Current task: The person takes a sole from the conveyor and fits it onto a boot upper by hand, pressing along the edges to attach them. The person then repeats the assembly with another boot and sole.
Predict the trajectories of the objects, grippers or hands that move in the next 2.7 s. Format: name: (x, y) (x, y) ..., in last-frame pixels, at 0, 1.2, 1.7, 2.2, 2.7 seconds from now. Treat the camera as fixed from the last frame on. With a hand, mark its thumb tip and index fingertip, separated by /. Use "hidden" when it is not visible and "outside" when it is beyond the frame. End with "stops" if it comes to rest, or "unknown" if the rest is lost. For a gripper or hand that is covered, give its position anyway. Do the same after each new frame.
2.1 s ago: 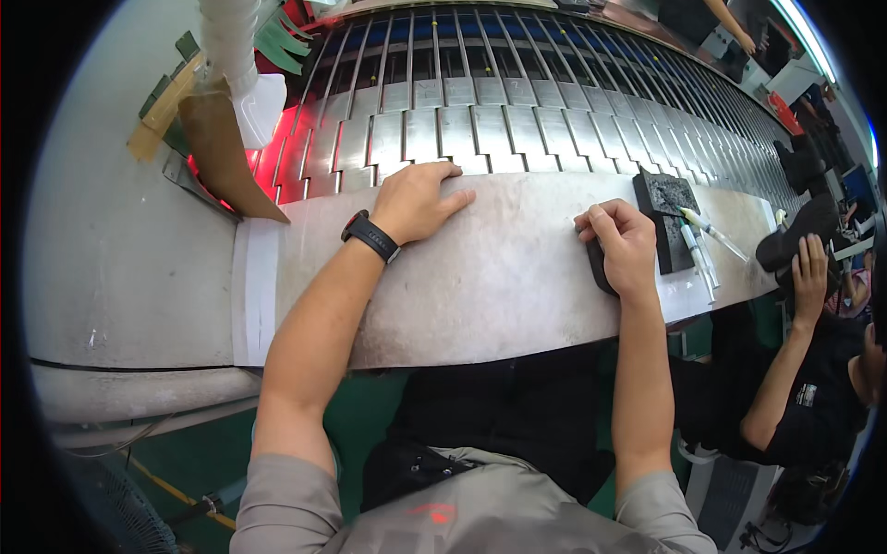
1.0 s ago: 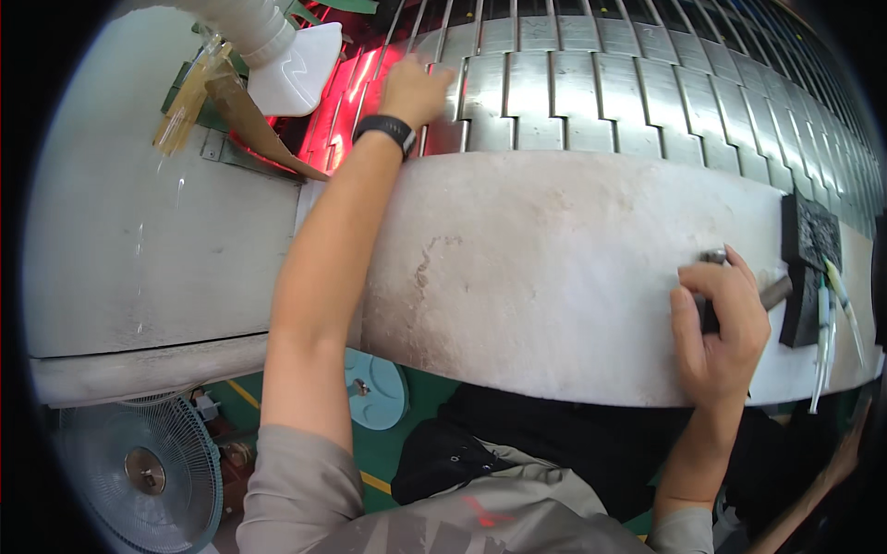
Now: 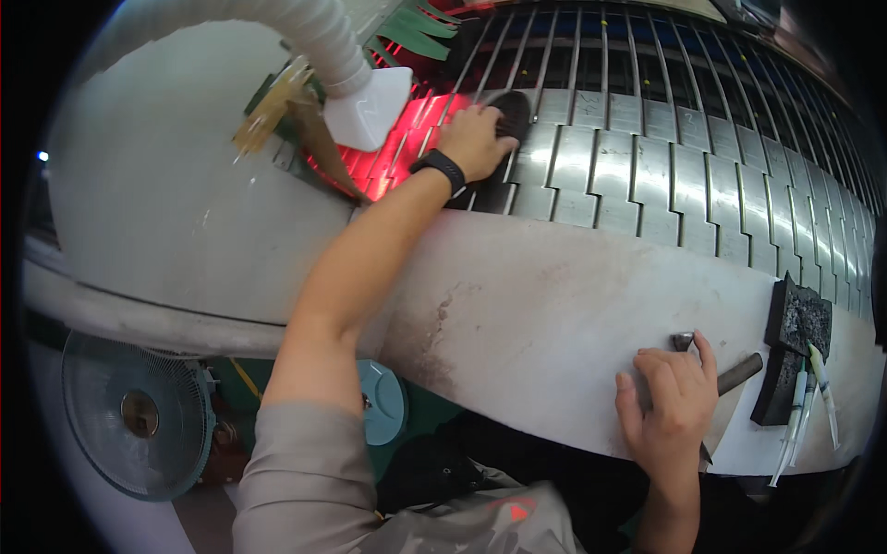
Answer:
black rubber boot sole: (507, 122) (507, 310) stops
left hand: (514, 143)/(493, 112) (532, 182)/(502, 149) (435, 40)/(427, 46) (421, 23)/(412, 26) (507, 89)/(488, 24)
right hand: (626, 378)/(640, 367) (635, 353)/(646, 364) (613, 378)/(627, 390) (607, 379)/(622, 394) (605, 389)/(619, 378)

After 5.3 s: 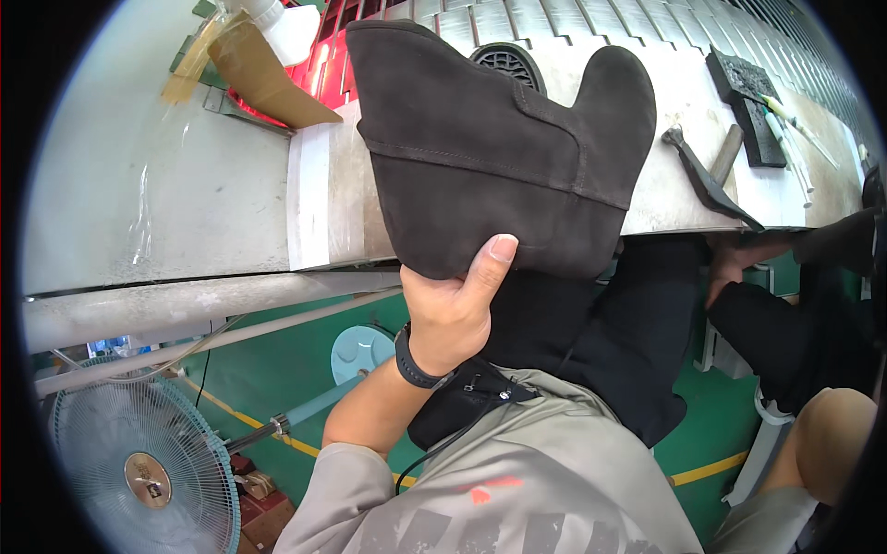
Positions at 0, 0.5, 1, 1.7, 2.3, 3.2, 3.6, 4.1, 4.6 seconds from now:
black rubber boot sole: (506, 69) (506, 69) (506, 69) (506, 69) (506, 69) (503, 273) (485, 266) (489, 270) (478, 263)
dark suede boot upper with zipper: (499, 173) (494, 160) (506, 143) (498, 192) (690, 334) (648, 311) (646, 317) (652, 310) (589, 366)
left hand: (506, 230)/(500, 206) (506, 243)/(486, 198) (514, 243)/(487, 159) (357, 230)/(387, 159) (755, 373)/(817, 268) (446, 203)/(499, 194) (356, 198)/(476, 187) (383, 178)/(501, 183) (393, 197)/(561, 187)

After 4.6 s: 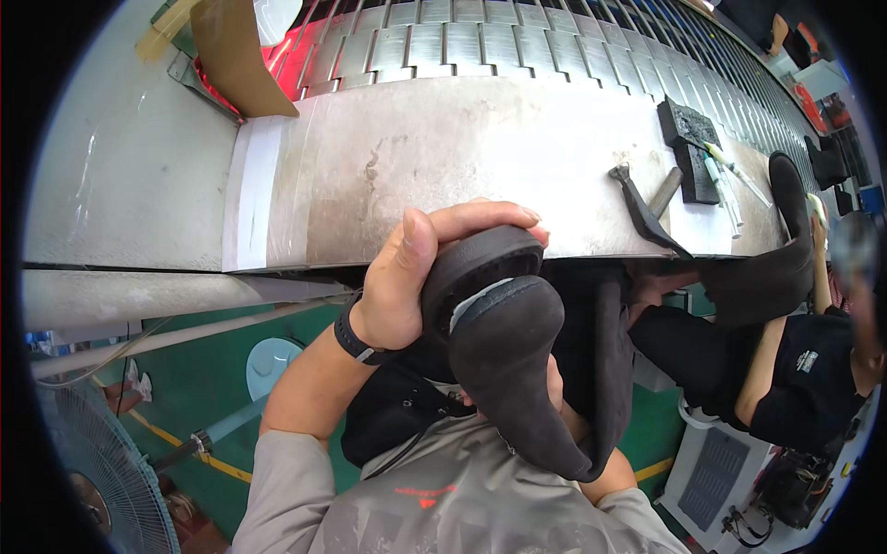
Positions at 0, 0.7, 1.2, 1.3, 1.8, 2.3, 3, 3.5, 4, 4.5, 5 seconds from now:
black rubber boot sole: (464, 274) (468, 278) (471, 281) (475, 280) (491, 278) (548, 245) (570, 260) (575, 250) (588, 200) (686, 170) (636, 86)
dark suede boot upper with zipper: (527, 381) (522, 386) (522, 386) (522, 386) (536, 372) (540, 368) (587, 359) (594, 360) (575, 352) (571, 315) (531, 158)
right hand: (524, 343)/(476, 351) (530, 342)/(477, 346) (533, 340)/(476, 345) (532, 339)/(478, 346) (520, 344)/(483, 350) (515, 350)/(487, 347) (532, 348)/(502, 363) (545, 338)/(510, 343) (537, 345)/(531, 323) (548, 294)/(549, 266) (650, 137)/(676, 116)

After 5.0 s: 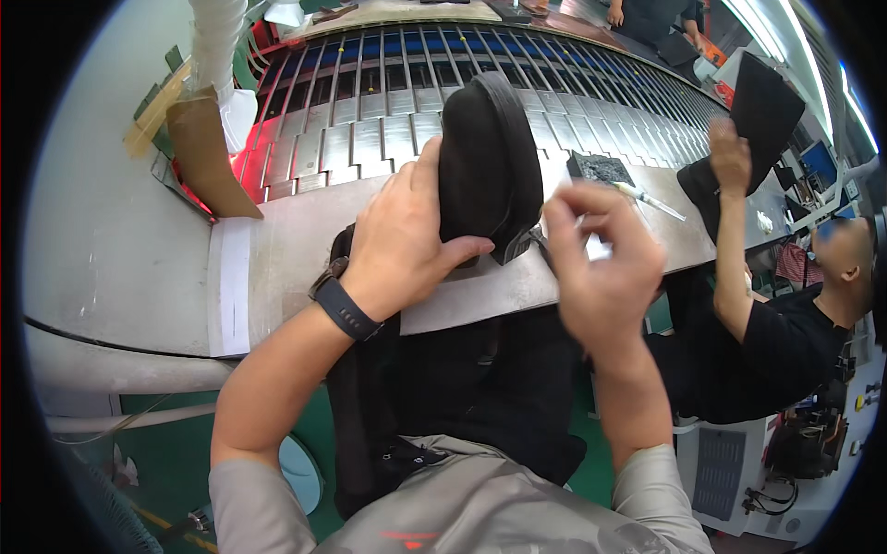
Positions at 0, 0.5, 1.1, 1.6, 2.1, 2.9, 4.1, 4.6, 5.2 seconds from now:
black rubber boot sole: (524, 166) (524, 161) (469, 119) (469, 148) (464, 141) (449, 144) (487, 159) (500, 173) (525, 234)
dark suede boot upper with zipper: (450, 242) (455, 216) (443, 236) (417, 233) (411, 235) (419, 238) (437, 195) (454, 249) (378, 350)
left hand: (480, 239)/(437, 133) (481, 229)/(428, 134) (473, 208)/(422, 129) (450, 188)/(429, 126) (443, 185)/(425, 131) (442, 197)/(406, 138) (461, 243)/(407, 143) (482, 286)/(432, 200) (385, 283)/(387, 239)
right hand: (529, 211)/(551, 186) (499, 108)/(491, 83) (458, 126)/(472, 66) (454, 160)/(467, 137) (449, 170)/(469, 140) (434, 101)/(452, 115) (427, 85)/(411, 94) (464, 184)/(444, 167) (433, 354)/(443, 236)

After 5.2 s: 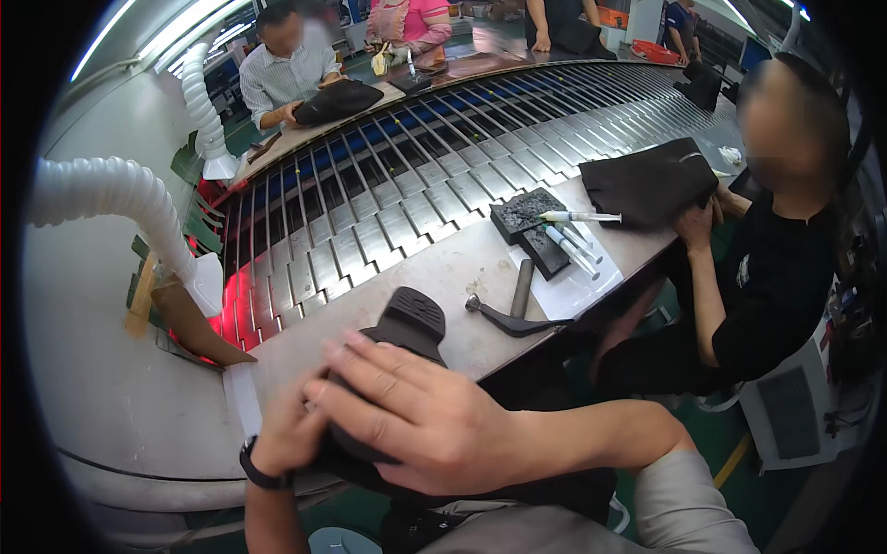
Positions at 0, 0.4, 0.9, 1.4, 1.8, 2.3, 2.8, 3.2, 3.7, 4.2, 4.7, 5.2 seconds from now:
black rubber boot sole: (405, 339) (355, 393) (407, 315) (408, 316) (397, 313) (397, 314) (387, 323) (380, 313) (385, 313) (397, 312) (390, 303) (393, 295)
dark suede boot upper with zipper: (346, 450) (324, 462) (338, 354) (335, 353) (335, 353) (336, 347) (326, 351) (328, 359) (333, 363) (335, 366) (331, 368) (344, 360)
left hand: (349, 395)/(345, 357) (253, 386)/(271, 354) (337, 306)/(296, 256) (334, 311)/(293, 250) (341, 310)/(299, 279) (341, 303)/(305, 277) (297, 293)/(286, 283) (306, 301)/(285, 287) (327, 322)/(282, 295) (334, 322)/(287, 279) (340, 315)/(294, 276) (361, 328)/(298, 269)
right hand: (376, 447)/(320, 378) (436, 457)/(399, 382) (415, 247)/(390, 266) (396, 203)/(353, 226) (397, 339)/(390, 336) (390, 371)/(405, 305) (396, 382)/(401, 315) (393, 380)/(390, 319) (368, 271)/(363, 261) (401, 203)/(375, 209) (371, 203)/(347, 211) (358, 217)/(346, 217)

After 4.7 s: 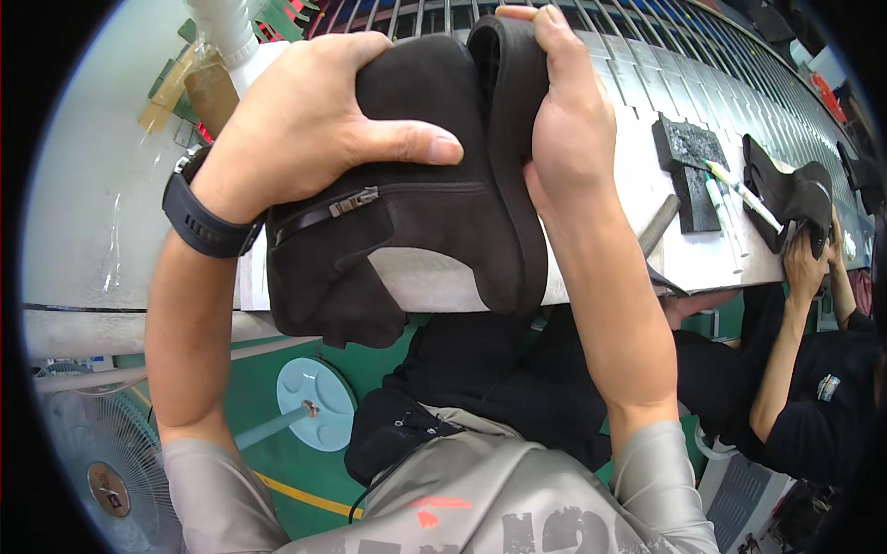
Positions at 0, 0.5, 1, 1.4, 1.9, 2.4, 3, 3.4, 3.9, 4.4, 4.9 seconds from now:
black rubber boot sole: (516, 159) (533, 151) (615, 193) (660, 215) (643, 176) (624, 188) (554, 173) (515, 180) (499, 167) (643, 189) (660, 353)
dark suede boot upper with zipper: (388, 215) (415, 212) (514, 211) (566, 227) (556, 189) (547, 168) (437, 185) (405, 179) (402, 183) (515, 220) (561, 349)
left hand: (437, 144)/(386, 71) (462, 176)/(396, 59) (485, 300)/(456, 129) (528, 328)/(502, 135) (510, 244)/(506, 89) (503, 209)/(488, 53) (489, 119)/(451, 24) (430, 95)/(402, 75) (409, 106)/(381, 108) (509, 288)/(481, 127) (569, 426)/(560, 364)
right hand: (557, 16)/(507, 13) (535, 19)/(507, 16) (651, 131)/(606, 57) (663, 176)/(664, 142) (649, 62)/(603, 44) (605, 47)/(571, 41) (564, 92)/(514, 89) (563, 199)/(520, 170) (488, 257)/(529, 180) (690, 257)/(641, 137) (704, 434)/(683, 314)

